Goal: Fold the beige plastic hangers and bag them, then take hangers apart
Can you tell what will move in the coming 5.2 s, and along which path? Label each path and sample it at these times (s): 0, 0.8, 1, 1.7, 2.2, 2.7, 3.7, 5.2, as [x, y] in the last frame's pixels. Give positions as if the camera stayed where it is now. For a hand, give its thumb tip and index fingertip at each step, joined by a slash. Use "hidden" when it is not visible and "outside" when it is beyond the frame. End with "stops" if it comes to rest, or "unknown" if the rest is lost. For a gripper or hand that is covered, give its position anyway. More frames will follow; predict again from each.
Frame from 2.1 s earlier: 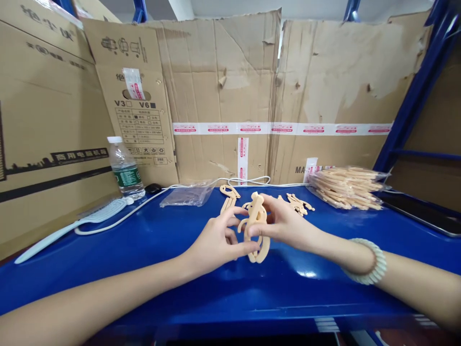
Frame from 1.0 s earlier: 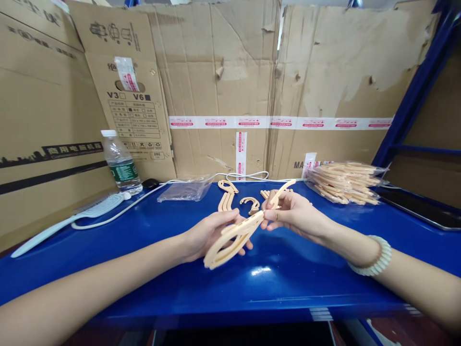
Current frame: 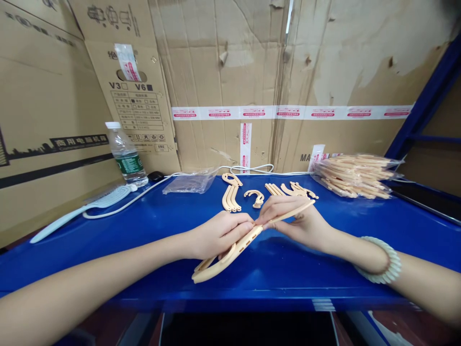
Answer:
beige folding plastic hanger: [234, 250] [230, 257] [229, 259] [229, 228] [238, 225] [241, 223] [239, 205] [238, 208]
beige hanger end piece: hidden hidden hidden [305, 161] [307, 186] hidden hidden hidden
curved beige hanger arm: hidden hidden hidden hidden hidden hidden [288, 191] [276, 199]
left hand: [256, 226]/[251, 242] [255, 228]/[246, 247] [255, 228]/[247, 247] [252, 205]/[254, 210] [247, 205]/[253, 201] [242, 203]/[251, 194] [245, 196]/[248, 210] [244, 196]/[243, 210]
right hand: [263, 224]/[258, 229] [270, 223]/[259, 234] [273, 225]/[260, 236] [306, 172]/[298, 166] [309, 186]/[300, 185] [272, 212]/[260, 203] [258, 220]/[266, 226] [271, 205]/[262, 206]

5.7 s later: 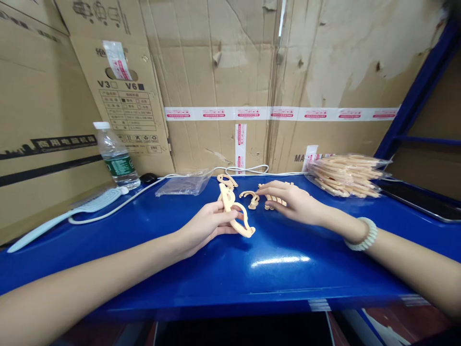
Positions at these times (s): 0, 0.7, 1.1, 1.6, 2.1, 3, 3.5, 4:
beige folding plastic hanger: [233, 210] [236, 209] [236, 210] [239, 205] [235, 205] [230, 228] [218, 233] [225, 217]
beige hanger end piece: hidden hidden hidden hidden hidden hidden [267, 202] [295, 185]
left hand: [244, 210]/[243, 213] [245, 212]/[244, 205] [242, 210]/[241, 203] [243, 211]/[246, 204] [231, 208]/[238, 201] [244, 226]/[231, 229] [239, 207]/[240, 218] [237, 194]/[237, 198]
right hand: [267, 204]/[255, 199] [257, 236]/[245, 234] [256, 238]/[245, 235] [259, 221]/[246, 209] [261, 197]/[263, 198] [252, 226]/[259, 238] [264, 201]/[271, 217] [297, 184]/[288, 188]

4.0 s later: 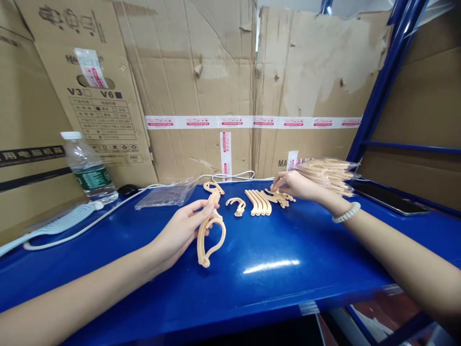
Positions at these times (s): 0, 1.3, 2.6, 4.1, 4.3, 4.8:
beige folding plastic hanger: [207, 229] [221, 237] [207, 212] hidden hidden hidden
beige hanger hook: hidden [240, 221] [242, 211] [239, 204] stops
left hand: [219, 204]/[221, 208] [228, 238]/[228, 217] [200, 215]/[208, 219] [222, 236]/[229, 214] [223, 237]/[229, 216] unknown
right hand: [280, 189]/[272, 194] [235, 252]/[233, 242] [240, 220]/[236, 216] [284, 216]/[267, 191] [287, 210]/[271, 189] [287, 212]/[266, 200]

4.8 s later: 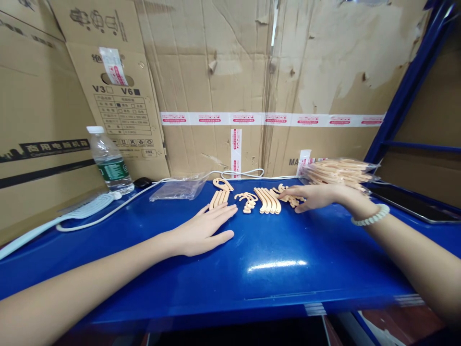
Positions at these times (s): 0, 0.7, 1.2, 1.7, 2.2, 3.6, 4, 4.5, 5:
beige folding plastic hanger: [222, 184] [222, 184] [222, 184] [222, 184] [220, 184] [249, 218] [245, 213] [232, 206] [235, 211]
right hand: [297, 211]/[276, 198] [291, 194]/[282, 187] [289, 177]/[286, 178] [284, 176]/[281, 179] [222, 180]/[230, 181] [252, 209]/[260, 204] [255, 204]/[265, 204] [264, 189]/[271, 194] [262, 196]/[263, 190]

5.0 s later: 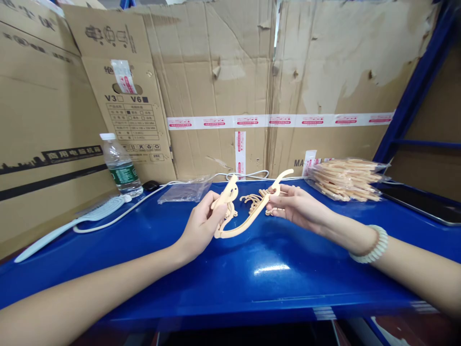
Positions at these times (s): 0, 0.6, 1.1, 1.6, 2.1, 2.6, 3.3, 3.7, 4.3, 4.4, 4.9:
beige folding plastic hanger: [241, 213] [240, 228] [230, 251] [225, 262] [222, 231] [236, 229] [238, 227] [238, 214] stops
beige hanger end piece: hidden hidden hidden [296, 273] [292, 171] [306, 185] hidden hidden hidden hidden hidden
left hand: [228, 203]/[223, 212] [246, 217]/[243, 223] [250, 228]/[255, 238] [250, 228]/[240, 247] [240, 207]/[246, 212] [236, 209]/[245, 205] [245, 218]/[247, 207] [248, 215]/[245, 226] [240, 208]/[241, 216] stops
right hand: [267, 198]/[268, 192] [259, 215]/[260, 212] [261, 222]/[252, 231] [261, 253]/[259, 259] [297, 183]/[288, 173] [301, 187]/[297, 186] [253, 249]/[251, 247] [262, 233]/[261, 238] [279, 198]/[275, 192] [286, 198]/[285, 199] [292, 206]/[286, 206]

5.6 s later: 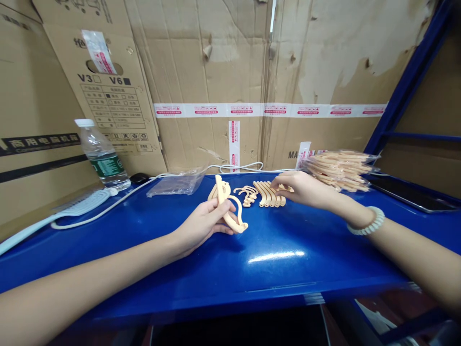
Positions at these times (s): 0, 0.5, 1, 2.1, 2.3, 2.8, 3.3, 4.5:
beige folding plastic hanger: [229, 206] [233, 208] [230, 205] [228, 214] [229, 219] [228, 224] [212, 223] [232, 222]
beige hanger end piece: hidden hidden hidden hidden hidden hidden [277, 207] [291, 186]
left hand: [237, 201]/[237, 209] [240, 210]/[240, 207] [235, 207]/[236, 200] [232, 213]/[238, 200] [237, 219]/[237, 214] [235, 222]/[227, 228] [226, 199]/[232, 209] [234, 204]/[228, 197]
right hand: [276, 191]/[272, 191] [256, 226]/[241, 222] [256, 224]/[247, 222] [255, 212]/[248, 211] [252, 219]/[250, 224] [249, 221]/[254, 235] [261, 192]/[266, 206] [257, 262]/[234, 232]

